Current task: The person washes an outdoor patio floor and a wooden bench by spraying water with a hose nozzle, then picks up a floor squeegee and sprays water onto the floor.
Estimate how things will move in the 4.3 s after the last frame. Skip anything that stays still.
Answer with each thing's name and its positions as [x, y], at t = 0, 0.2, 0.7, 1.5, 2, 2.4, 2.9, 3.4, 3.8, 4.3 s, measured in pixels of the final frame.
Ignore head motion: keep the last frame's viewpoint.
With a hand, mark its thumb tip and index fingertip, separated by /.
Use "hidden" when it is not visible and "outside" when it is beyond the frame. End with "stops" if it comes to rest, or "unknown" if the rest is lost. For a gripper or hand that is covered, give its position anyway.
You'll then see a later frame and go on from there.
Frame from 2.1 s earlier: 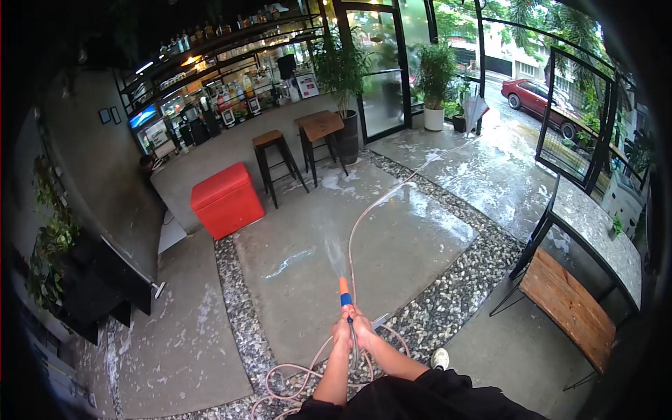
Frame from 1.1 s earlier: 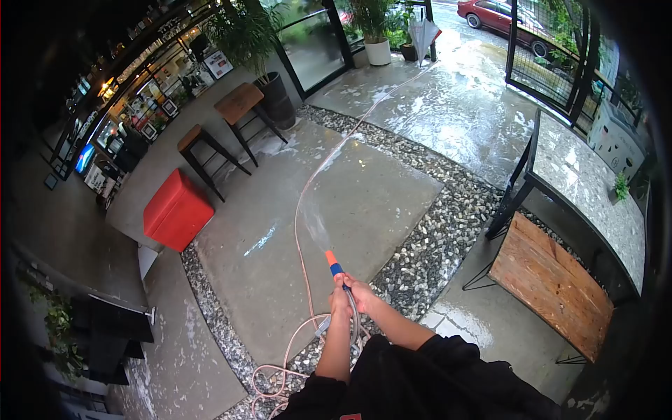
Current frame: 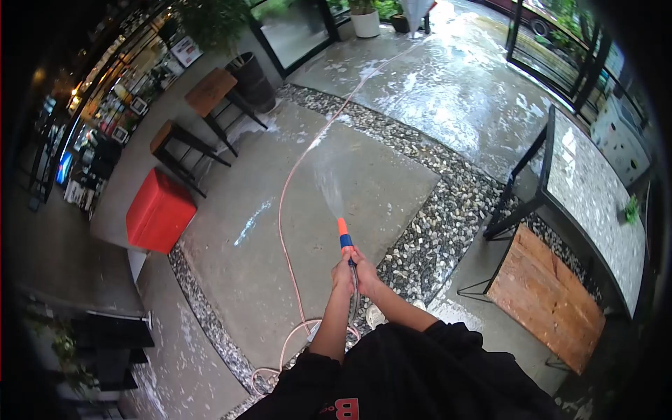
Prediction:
garden hose with orange and blue nozzle: [345, 239] [346, 246] [366, 249] [298, 193] [279, 168] [273, 171] [297, 182] [395, 208] [440, 184] [465, 151]
left hand: [344, 249]/[353, 256] [349, 254]/[354, 263] [368, 257]/[373, 265] [296, 197]/[303, 207] [278, 173]/[284, 183] [270, 175]/[278, 185] [294, 186]/[300, 190] [390, 215]/[391, 223] [435, 186]/[433, 195] [451, 161]/[448, 169]
right hand: [353, 252]/[351, 247] [356, 257]/[353, 253] [374, 259]/[370, 256] [301, 197]/[302, 199] [281, 174]/[282, 174] [274, 175]/[277, 177] [294, 180]/[292, 184] [400, 201]/[394, 204] [443, 188]/[439, 189] [466, 158]/[461, 156]

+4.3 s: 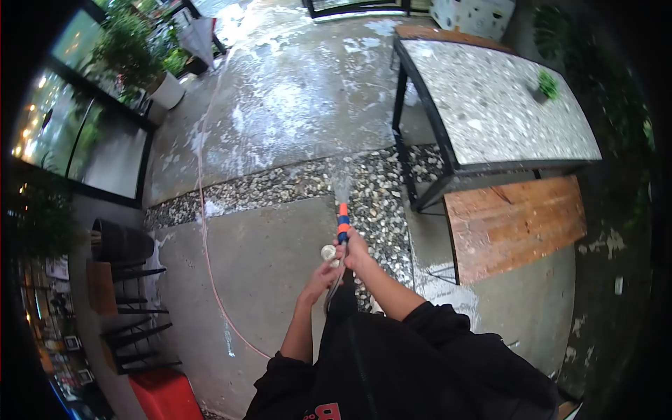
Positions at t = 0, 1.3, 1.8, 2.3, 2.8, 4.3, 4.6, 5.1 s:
garden hose with orange and blue nozzle: [343, 224] [318, 79] [327, 29] outside outside outside outside outside
left hand: [339, 267]/[342, 265] [285, 181]/[286, 189] [251, 93]/[251, 102] [279, 9]/[275, 14] outside outside outside outside
right hand: [350, 228]/[343, 227] [316, 75]/[307, 76] [330, 31]/[323, 30] [372, 5]/[373, 7] outside outside outside outside

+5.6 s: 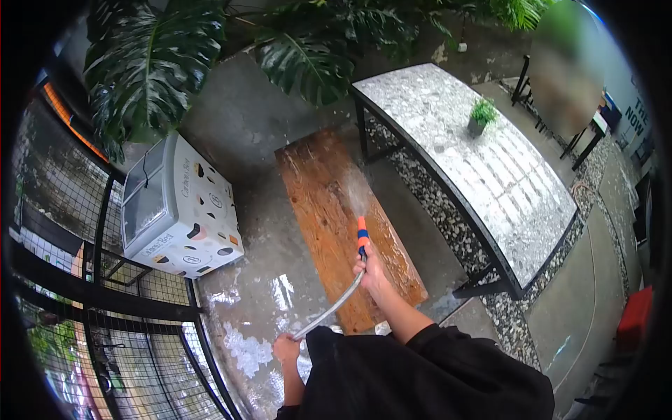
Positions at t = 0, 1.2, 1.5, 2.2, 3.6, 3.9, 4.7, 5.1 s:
garden hose with orange and blue nozzle: [362, 234] [387, 331] [384, 367] [358, 418] outside [266, 334] [171, 153] [169, 169]
left hand: [299, 340]/[292, 338] [337, 342]/[342, 345] [347, 383]/[347, 389] outside outside [251, 343]/[264, 353] [168, 165]/[180, 165] [173, 189]/[184, 189]
right hand: [368, 245]/[365, 244] [388, 334]/[383, 334] [392, 363]/[382, 362] [360, 417]/[357, 412] outside [308, 394]/[312, 383] [222, 252]/[232, 249] [167, 188]/[175, 180]

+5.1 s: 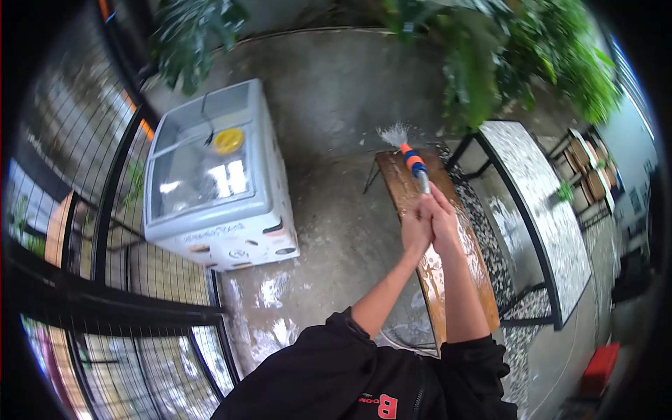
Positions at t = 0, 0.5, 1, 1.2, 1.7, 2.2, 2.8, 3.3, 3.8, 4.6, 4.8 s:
garden hose with orange and blue nozzle: [414, 162] [401, 156] [375, 157] [367, 153] [362, 158] [351, 170] [352, 177] [352, 181] [344, 188] [357, 188] [358, 189]
left hand: [426, 200]/[430, 204] [420, 197]/[427, 207] [406, 204]/[414, 211] [400, 204]/[407, 205] [398, 211]/[402, 211] [393, 219]/[398, 216] [389, 223]/[399, 228] [390, 225]/[398, 228] [385, 225]/[395, 233] [397, 227]/[407, 235] [398, 228]/[409, 235]
right hand: [425, 196]/[424, 185] [414, 201]/[419, 181] [395, 213]/[400, 184] [390, 215]/[396, 186] [386, 220]/[391, 190] [382, 228]/[383, 201] [381, 231]/[382, 204] [382, 234]/[383, 207] [379, 235]/[377, 210] [388, 236]/[388, 212] [390, 236]/[390, 212]

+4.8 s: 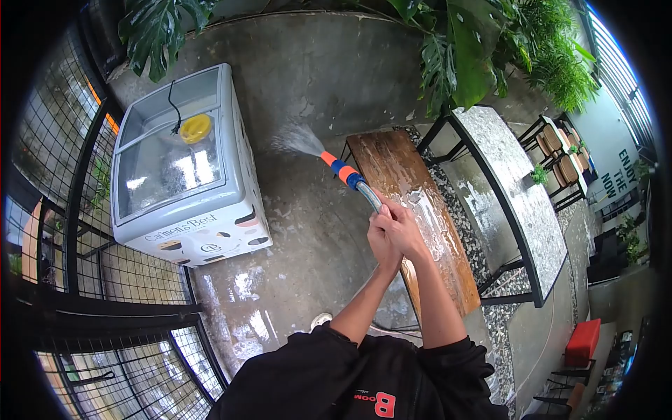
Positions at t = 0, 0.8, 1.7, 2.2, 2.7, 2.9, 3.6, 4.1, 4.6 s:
garden hose with orange and blue nozzle: [342, 170] [347, 182] [356, 205] [429, 284] [454, 349] [440, 374] outside [421, 407] [415, 409]
left hand: [387, 210]/[397, 217] [387, 217]/[397, 221] [389, 236]/[403, 244] [451, 311]/[450, 315] [459, 373]/[453, 371] [440, 396]/[434, 395] outside outside outside
right hand: [378, 219]/[376, 194] [381, 225]/[378, 202] [385, 245]/[382, 221] [444, 316]/[440, 297] [453, 374]/[455, 355] [435, 398]/[436, 383] outside [412, 416]/[410, 408] outside/[409, 410]

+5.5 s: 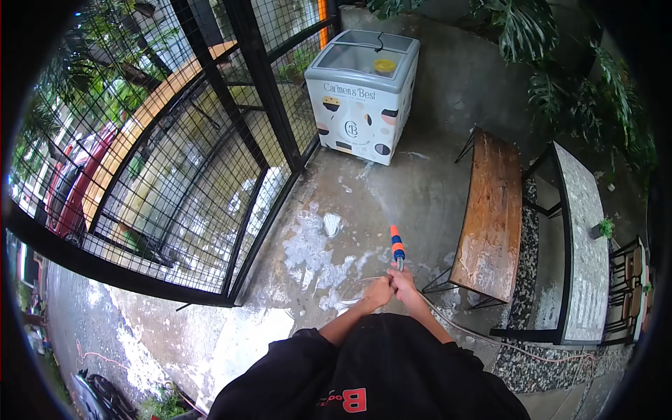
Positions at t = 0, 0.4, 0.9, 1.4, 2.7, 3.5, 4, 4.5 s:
garden hose with orange and blue nozzle: [397, 244] [389, 245] [383, 246] [368, 247] [420, 303] [379, 307] [347, 311] [332, 316]
left hand: [395, 283]/[392, 283] [389, 285]/[386, 286] [389, 289]/[385, 289] [379, 289]/[374, 288] [418, 339]/[413, 334] [386, 345]/[386, 336] [362, 347]/[360, 335] [352, 355]/[347, 342]
right hand: [389, 271]/[392, 264] [383, 274]/[386, 266] [381, 279]/[383, 268] [370, 279]/[372, 268] [425, 301]/[416, 304] [393, 311]/[386, 314] [363, 315]/[355, 321] [350, 323]/[343, 328]

